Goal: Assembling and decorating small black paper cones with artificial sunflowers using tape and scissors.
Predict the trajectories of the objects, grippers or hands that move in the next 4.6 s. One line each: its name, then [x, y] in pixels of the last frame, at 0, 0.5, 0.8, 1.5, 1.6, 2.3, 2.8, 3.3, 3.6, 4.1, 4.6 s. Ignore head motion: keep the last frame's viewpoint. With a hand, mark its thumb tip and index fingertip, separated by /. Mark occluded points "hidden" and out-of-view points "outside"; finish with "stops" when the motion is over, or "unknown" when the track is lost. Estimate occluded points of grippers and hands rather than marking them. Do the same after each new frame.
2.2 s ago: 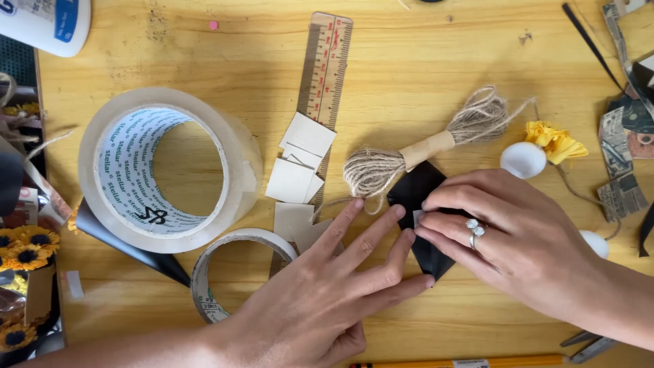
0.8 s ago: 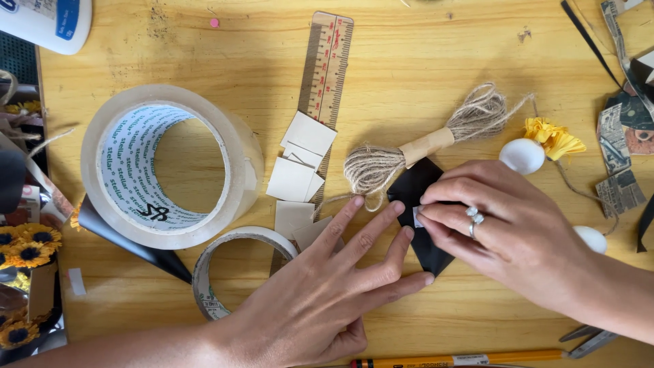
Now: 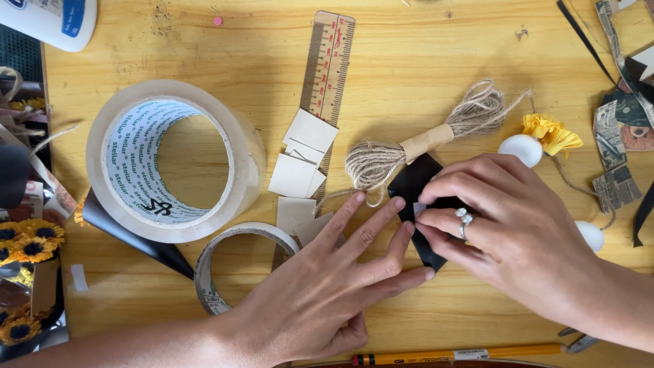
black paper cone: [419, 201] [421, 204] [420, 204] [422, 202] [421, 203] [430, 213] [435, 207] [430, 207] [419, 206] stops
small white tape backing piece: [419, 211] [417, 211] [417, 208] [417, 209] [416, 209] [434, 199] [550, 281] stops
left hand: [363, 311]/[433, 267] [363, 317]/[431, 268] [360, 313]/[429, 268] [360, 313]/[429, 268] [359, 312]/[429, 267] [365, 321]/[429, 269] [357, 314]/[427, 269] [354, 308]/[429, 266] [357, 309]/[428, 265] [354, 308]/[424, 253] [357, 320]/[424, 266]
right hand: [416, 223]/[424, 220] [424, 228]/[427, 213] [417, 221]/[419, 215] [422, 222]/[421, 212] [422, 227]/[421, 218] [442, 222]/[457, 199] [557, 289]/[503, 243] [466, 221]/[464, 201] [436, 215]/[429, 201] [437, 213]/[438, 200] [437, 212]/[436, 197]

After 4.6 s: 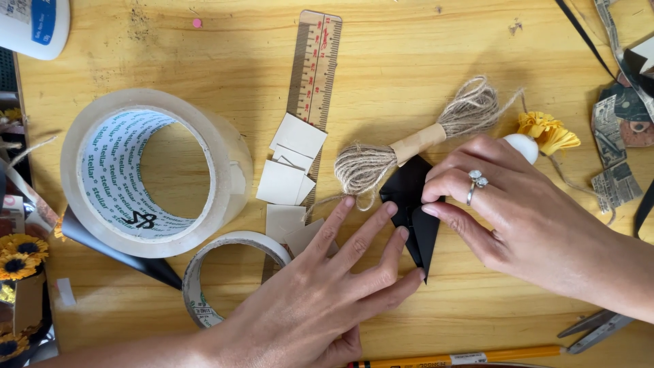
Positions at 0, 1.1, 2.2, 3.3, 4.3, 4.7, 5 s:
black paper cone: [413, 215] [410, 213] [424, 211] [525, 226] [506, 270] [520, 264] [527, 289]
left hand: [352, 329]/[418, 274] [349, 323]/[421, 271] [367, 341]/[426, 274] [453, 318]/[442, 328] [556, 350]/[459, 311] outside/[554, 292] outside/[545, 302]
right hand: [431, 217]/[430, 202] [421, 210]/[423, 198] [444, 225]/[424, 192] [523, 273]/[497, 239] [541, 311]/[535, 246] [538, 244]/[516, 199] [550, 256]/[524, 204]

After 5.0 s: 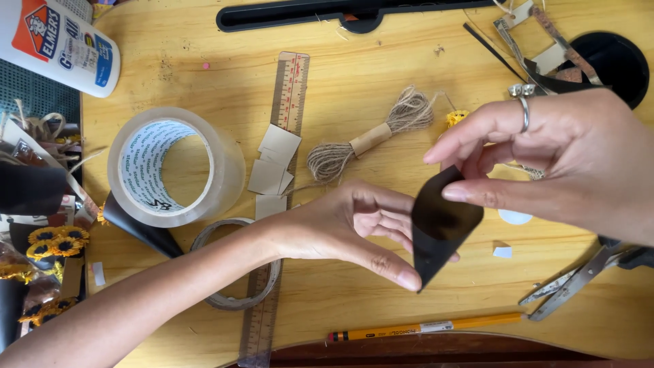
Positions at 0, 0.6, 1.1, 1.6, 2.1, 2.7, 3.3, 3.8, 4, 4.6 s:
black paper cone: [441, 225] [369, 181] [353, 165] [348, 168] [408, 201] [428, 168] [420, 161] [422, 136] [421, 134] [436, 151]
sunflower bunch on foam ball: [456, 121] [456, 121] [456, 121] [474, 186] [484, 216] [426, 204] [426, 197] [426, 174] [426, 174] [425, 196]
left hand: [408, 287]/[457, 235] [389, 224]/[392, 208] [376, 204]/[388, 181] [375, 209]/[385, 186] [444, 224]/[431, 216] [447, 192]/[444, 197] [459, 196]/[458, 183] [478, 207]/[453, 191] [482, 209]/[461, 196] [468, 208]/[447, 205]
right hand: [454, 197]/[430, 161] [477, 131]/[469, 98] [483, 169]/[494, 118] [481, 200]/[478, 183] [510, 247]/[517, 220] [439, 224]/[437, 206] [441, 245]/[431, 199] [518, 173]/[473, 141] [520, 160]/[458, 159] [485, 206]/[426, 194]

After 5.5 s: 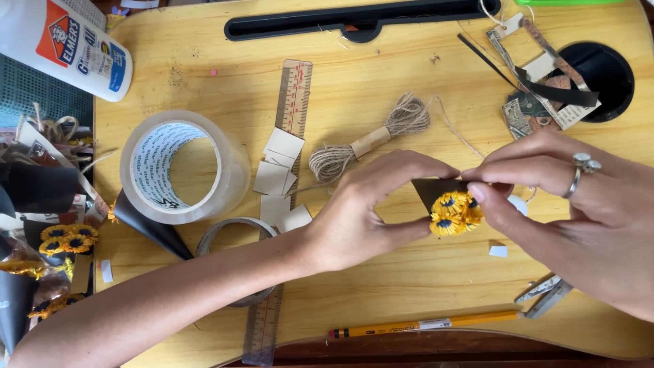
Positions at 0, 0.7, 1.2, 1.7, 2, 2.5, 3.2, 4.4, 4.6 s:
black paper cone: [433, 191] [434, 173] [439, 174] [414, 167] [414, 176] [448, 155] [452, 155] [438, 189] [436, 188]
sunflower bunch on foam ball: [455, 211] [443, 199] [445, 200] [422, 147] [425, 160] [448, 187] [456, 188] [478, 200] [470, 196]
left hand: [445, 227]/[453, 175] [426, 215]/[434, 167] [427, 209]/[435, 163] [423, 187]/[421, 154] [427, 199]/[427, 160] [427, 203]/[436, 153] [394, 217]/[396, 171] [428, 211]/[440, 163] [424, 207]/[437, 164]
right hand: [479, 187]/[467, 173] [500, 190]/[449, 202] [530, 167]/[520, 152] [527, 159]/[514, 144] [520, 157]/[504, 145] [430, 206]/[439, 148] [434, 209]/[434, 171] [481, 202]/[481, 180] [471, 197]/[464, 173]

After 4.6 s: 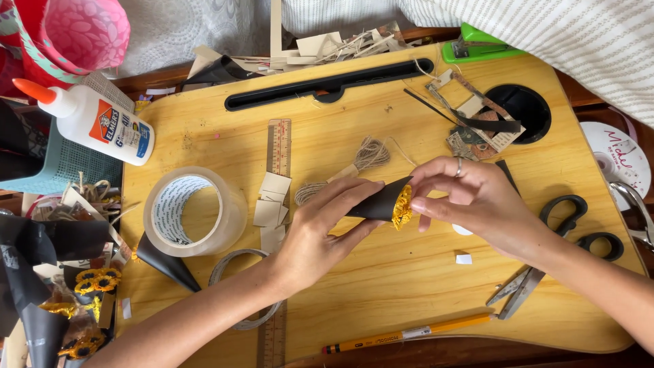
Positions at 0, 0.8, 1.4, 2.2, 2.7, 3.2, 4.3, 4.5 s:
black paper cone: [379, 202] [347, 254] [316, 236] stops
sunflower bunch on foam ball: [403, 205] [369, 256] [399, 240] [385, 233] stops
thin white double-sided tape roll: [246, 288] [246, 288] [246, 288] [356, 331] [377, 322] [375, 318] [372, 302] [373, 301]
left hand: [380, 221]/[379, 186] [379, 278]/[381, 230] [279, 331]/[267, 239] outside/[372, 308] outside/[382, 282] outside/[383, 280] [400, 343]/[378, 280] [400, 345]/[380, 285]
right hand: [415, 209]/[409, 192] [390, 240]/[392, 241] [415, 222]/[415, 227] [453, 232]/[432, 218] [406, 258]/[413, 222] [412, 278]/[412, 243] [401, 335]/[400, 296] [402, 335]/[403, 305]

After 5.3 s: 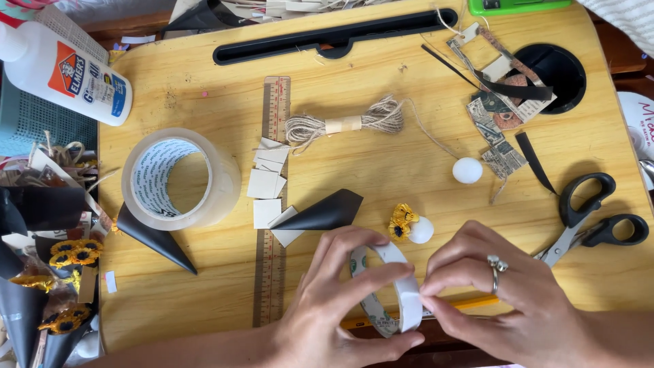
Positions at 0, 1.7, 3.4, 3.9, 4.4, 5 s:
thin white double-sided tape roll: [386, 289] [370, 293] [379, 287] [194, 292] [195, 286] [195, 286]
black-handled scissors: [568, 236] [585, 266] [474, 285] hidden hidden [577, 214]
short strip of white tape: hidden hidden [396, 311] hidden hidden [432, 267]
left hand: [417, 335]/[408, 270] [392, 323]/[393, 258] [395, 345]/[411, 242] [208, 327]/[225, 253] [280, 337]/[322, 291] [371, 292]/[409, 225]
right hand: [424, 301]/[425, 296] [628, 317]/[578, 229] [515, 305]/[491, 241] unknown

